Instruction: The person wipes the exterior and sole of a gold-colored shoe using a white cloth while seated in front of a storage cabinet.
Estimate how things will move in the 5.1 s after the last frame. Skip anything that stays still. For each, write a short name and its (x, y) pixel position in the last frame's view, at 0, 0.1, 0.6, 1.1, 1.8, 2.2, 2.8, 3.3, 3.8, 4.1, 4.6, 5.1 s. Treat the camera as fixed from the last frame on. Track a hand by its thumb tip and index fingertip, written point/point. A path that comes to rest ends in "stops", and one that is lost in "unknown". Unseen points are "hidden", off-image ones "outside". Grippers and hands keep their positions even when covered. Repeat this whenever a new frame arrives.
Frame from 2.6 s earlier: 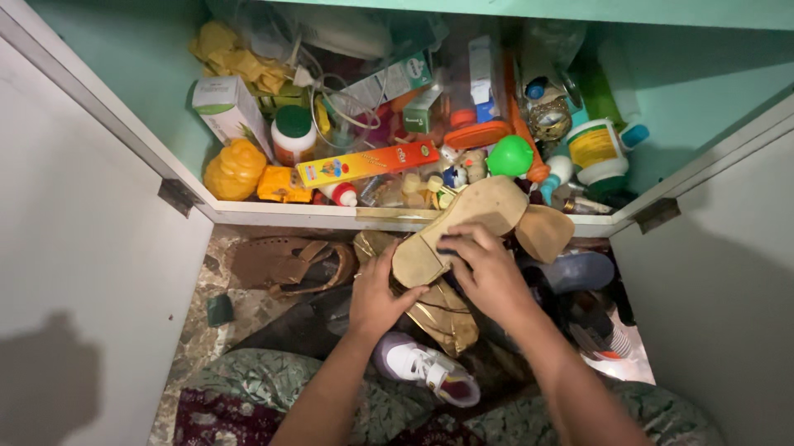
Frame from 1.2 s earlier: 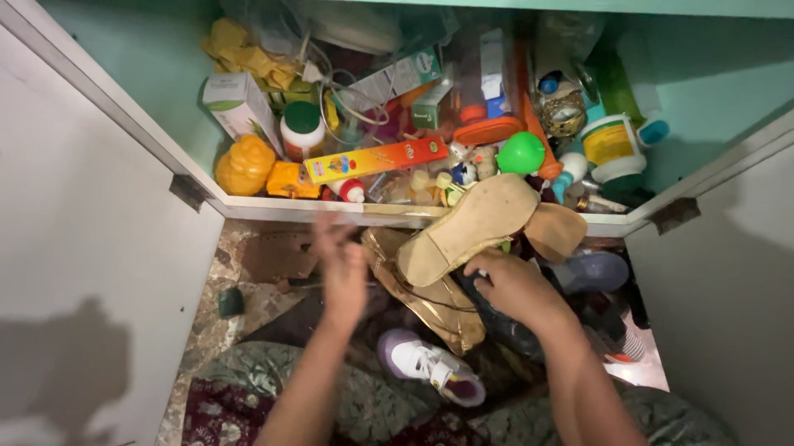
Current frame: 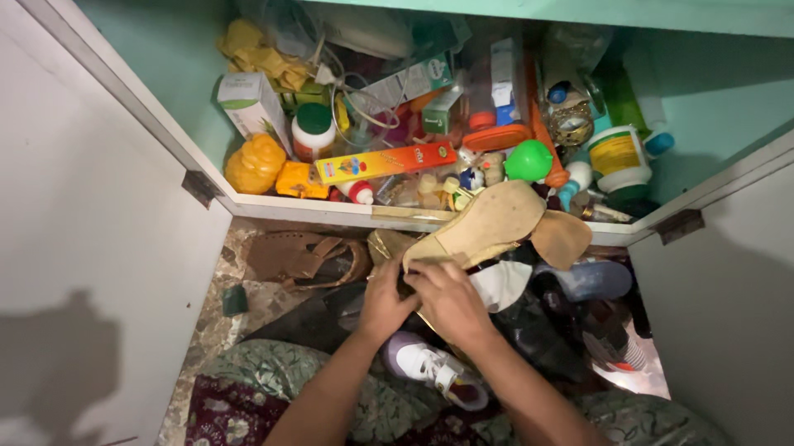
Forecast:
white cloth with dark ends: (499, 285) (509, 283) (495, 286) (497, 286) (502, 234) (518, 284) (527, 280) (500, 230) (541, 275) (530, 276) (524, 212) (530, 270)
right hand: (428, 292)/(414, 274) (438, 279)/(426, 262) (414, 294)/(403, 280) (423, 299)/(408, 273) (507, 253)/(492, 234) (461, 275)/(446, 255) (461, 264)/(449, 253) (500, 244)/(499, 228) (548, 232)/(545, 222) (471, 258)/(467, 248) (525, 233)/(519, 225) (533, 237)/(529, 227)

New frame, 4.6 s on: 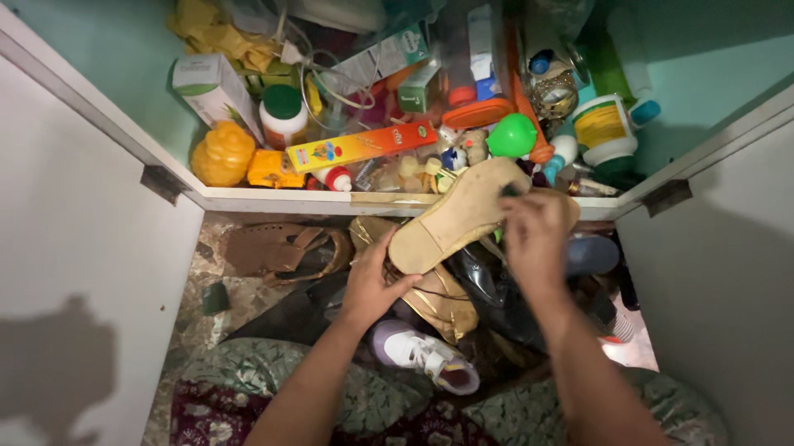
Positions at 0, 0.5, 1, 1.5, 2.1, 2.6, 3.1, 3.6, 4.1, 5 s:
white cloth with dark ends: (510, 193) (517, 253) (519, 259) (524, 261) (531, 261) (516, 263) (489, 267) (494, 262) (424, 248) (495, 254)
right hand: (512, 215)/(505, 207) (520, 219)/(516, 209) (506, 226)/(507, 214) (510, 219)/(516, 206) (523, 229)/(522, 213) (498, 239)/(499, 225) (421, 289)/(407, 276) (420, 255)/(405, 235) (438, 259)/(421, 245) (438, 277)/(425, 267)

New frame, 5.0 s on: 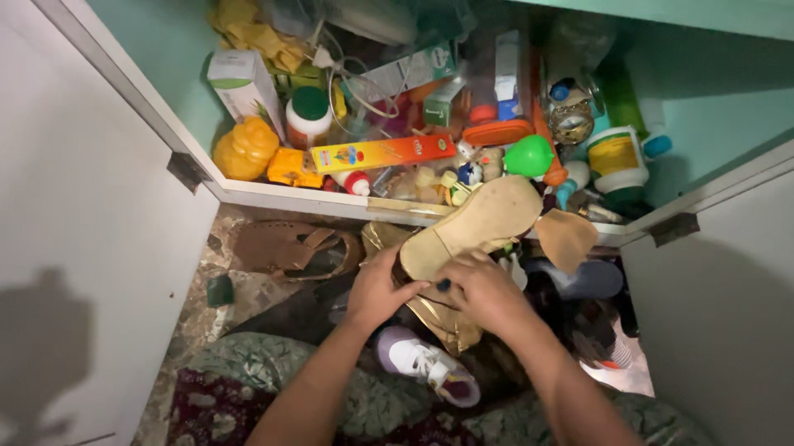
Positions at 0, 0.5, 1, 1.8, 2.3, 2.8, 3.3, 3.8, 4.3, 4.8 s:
white cloth with dark ends: (512, 271) (504, 268) (505, 265) (498, 271) (504, 278) (499, 283) (496, 274) (485, 214) (531, 269) (545, 283)
left hand: (427, 286)/(403, 241) (420, 283)/(405, 242) (428, 290)/(407, 243) (425, 293)/(402, 253) (423, 292)/(404, 248) (417, 291)/(406, 244) (419, 293)/(399, 254) (430, 293)/(405, 247) (416, 266)/(388, 222) (562, 340)/(550, 326)
right hand: (454, 289)/(443, 278) (433, 296)/(419, 279) (430, 256)/(416, 235) (412, 250)/(406, 236) (431, 283)/(425, 270) (426, 305)/(422, 294) (418, 291)/(401, 256) (492, 227)/(481, 205) (538, 224)/(529, 208) (562, 251)/(555, 238)

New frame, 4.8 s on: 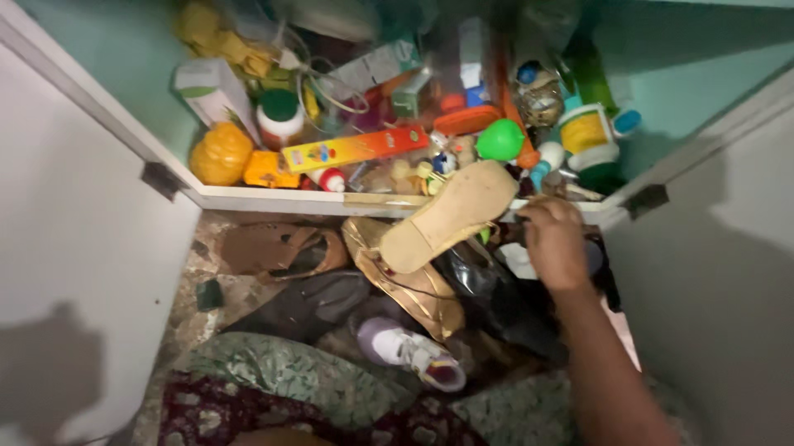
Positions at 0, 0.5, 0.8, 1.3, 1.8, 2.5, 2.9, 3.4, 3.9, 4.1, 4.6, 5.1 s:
white cloth with dark ends: (517, 258) (498, 260) (497, 253) (487, 256) (491, 253) (445, 275) (484, 255) (471, 254) (457, 271) (452, 266) (456, 267) (465, 262)
left hand: (510, 304)/(500, 293) (507, 306)/(496, 278) (506, 291)/(491, 257) (423, 289)/(382, 227) (414, 282)/(382, 227) (412, 276)/(376, 223) (407, 269)/(379, 228) (403, 266)/(377, 227) (390, 265)/(376, 228) (386, 269)/(376, 230) (392, 270)/(378, 231) (406, 274)/(385, 227)
right hand: (531, 225)/(524, 213) (438, 254)/(426, 240) (438, 247)/(425, 231) (423, 253)/(405, 235) (423, 242)/(411, 233) (451, 272)/(433, 272) (424, 274)/(408, 266) (415, 279)/(399, 269) (389, 293)/(379, 284) (391, 290)/(381, 281) (395, 288)/(384, 277) (409, 275)/(397, 263)

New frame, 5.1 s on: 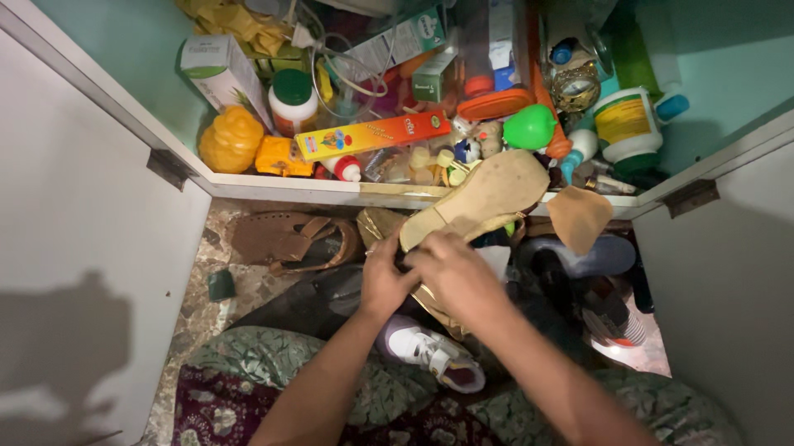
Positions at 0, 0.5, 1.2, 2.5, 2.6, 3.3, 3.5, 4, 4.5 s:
white cloth with dark ends: (493, 260) (500, 251) (438, 223) (435, 231) (433, 247) (455, 250) (508, 281) (706, 307) (503, 268)
left hand: (426, 268)/(406, 218) (433, 272)/(406, 223) (433, 273)/(404, 226) (432, 273)/(403, 227) (433, 273)/(405, 225) (434, 277)/(405, 229) (437, 276)/(408, 228) (438, 277)/(410, 230) (424, 272)/(408, 240)
right hand: (432, 272)/(419, 258) (439, 241)/(428, 221) (449, 245)/(432, 219) (450, 244)/(430, 221) (445, 250)/(422, 225) (462, 253)/(446, 238) (500, 271)/(480, 263) (747, 181)/(753, 159) (420, 261)/(404, 240)

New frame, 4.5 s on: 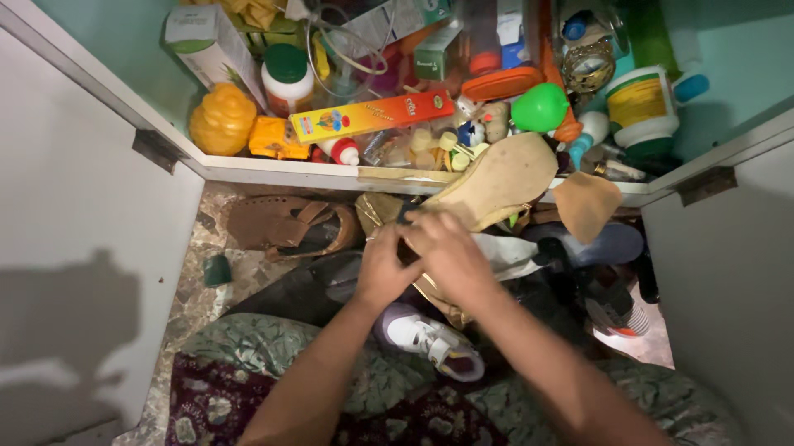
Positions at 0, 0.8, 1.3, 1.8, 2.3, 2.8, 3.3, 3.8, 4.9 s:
white cloth with dark ends: (507, 256) (473, 293) (451, 316) (447, 278) (462, 283) (455, 278) (458, 284) (445, 281) (477, 258)
left hand: (426, 260)/(410, 227) (442, 264)/(415, 216) (429, 260)/(406, 211) stops

